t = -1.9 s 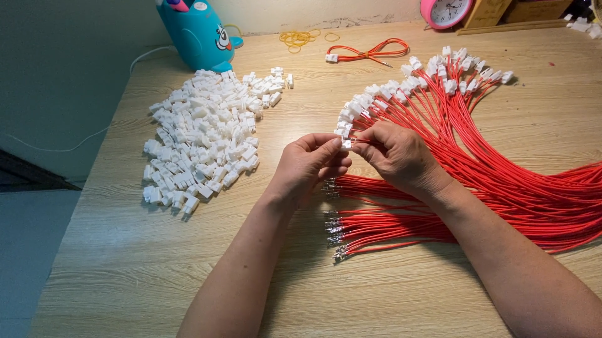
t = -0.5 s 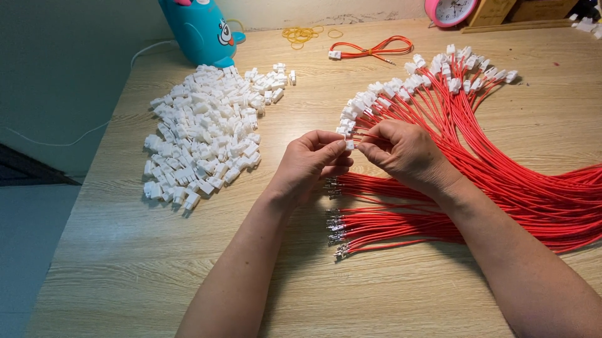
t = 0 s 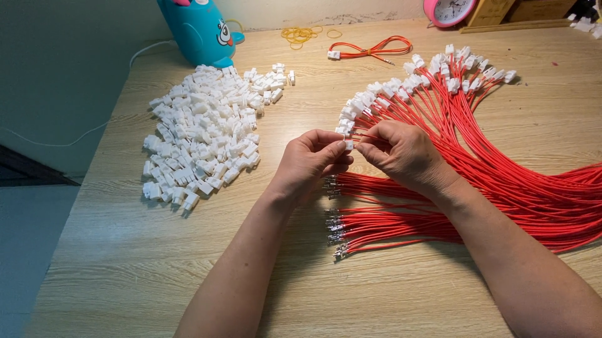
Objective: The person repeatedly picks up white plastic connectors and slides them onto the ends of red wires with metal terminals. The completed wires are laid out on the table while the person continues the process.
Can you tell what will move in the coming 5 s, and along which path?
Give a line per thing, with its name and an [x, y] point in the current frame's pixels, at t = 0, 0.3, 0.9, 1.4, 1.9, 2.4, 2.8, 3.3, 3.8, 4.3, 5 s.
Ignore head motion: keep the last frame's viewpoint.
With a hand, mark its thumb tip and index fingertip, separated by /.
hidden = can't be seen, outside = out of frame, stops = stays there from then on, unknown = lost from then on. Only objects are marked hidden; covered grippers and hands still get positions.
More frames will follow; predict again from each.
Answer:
white plastic connector: [348, 145] [348, 144] [348, 145] [339, 144] [336, 144] [336, 144] [336, 144] [336, 144] [336, 144] hidden hidden
left hand: [345, 142]/[345, 139] [345, 142]/[344, 138] [346, 143]/[345, 140] [335, 139]/[333, 132] [300, 123]/[301, 113] [297, 138]/[301, 130] [260, 139]/[250, 132] [263, 134]/[257, 133] [258, 143]/[256, 139] [339, 140]/[342, 126] [341, 139]/[341, 122]
right hand: [362, 149]/[363, 145] [361, 150]/[361, 146] [361, 145]/[360, 146] [361, 146]/[359, 142] [360, 142]/[356, 133] [351, 147]/[347, 143] [347, 152]/[341, 150] [355, 143]/[351, 140] [360, 135]/[356, 133] [356, 138]/[352, 133] [356, 135]/[356, 132]

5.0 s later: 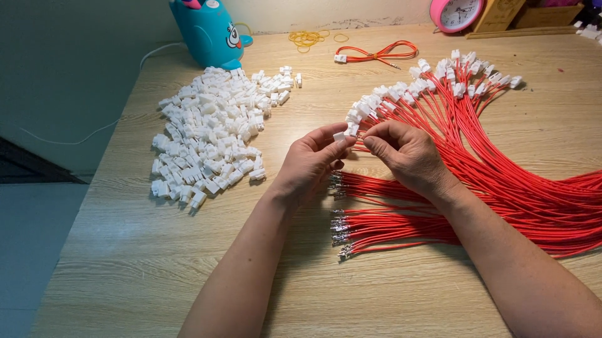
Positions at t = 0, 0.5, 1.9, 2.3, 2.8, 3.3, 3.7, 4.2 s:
white plastic connector: [340, 137] [345, 146] [348, 144] [349, 146] [349, 148] [349, 145] stops
left hand: [348, 140]/[348, 124] [362, 156]/[354, 132] [358, 150]/[356, 133] stops
right hand: [362, 137]/[363, 134] [363, 142]/[360, 142] [367, 146]/[365, 143] stops

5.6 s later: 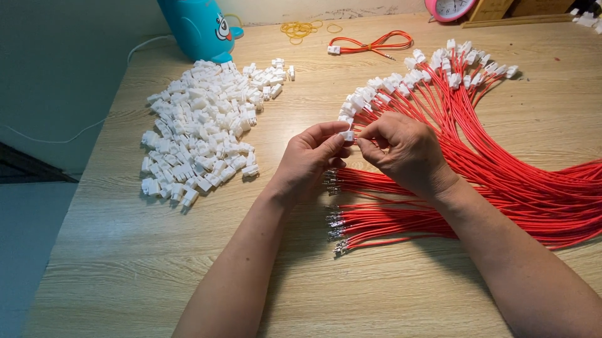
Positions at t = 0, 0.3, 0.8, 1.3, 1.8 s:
left hand: [345, 136]/[348, 125] [345, 136]/[348, 126] [331, 134]/[339, 125] stops

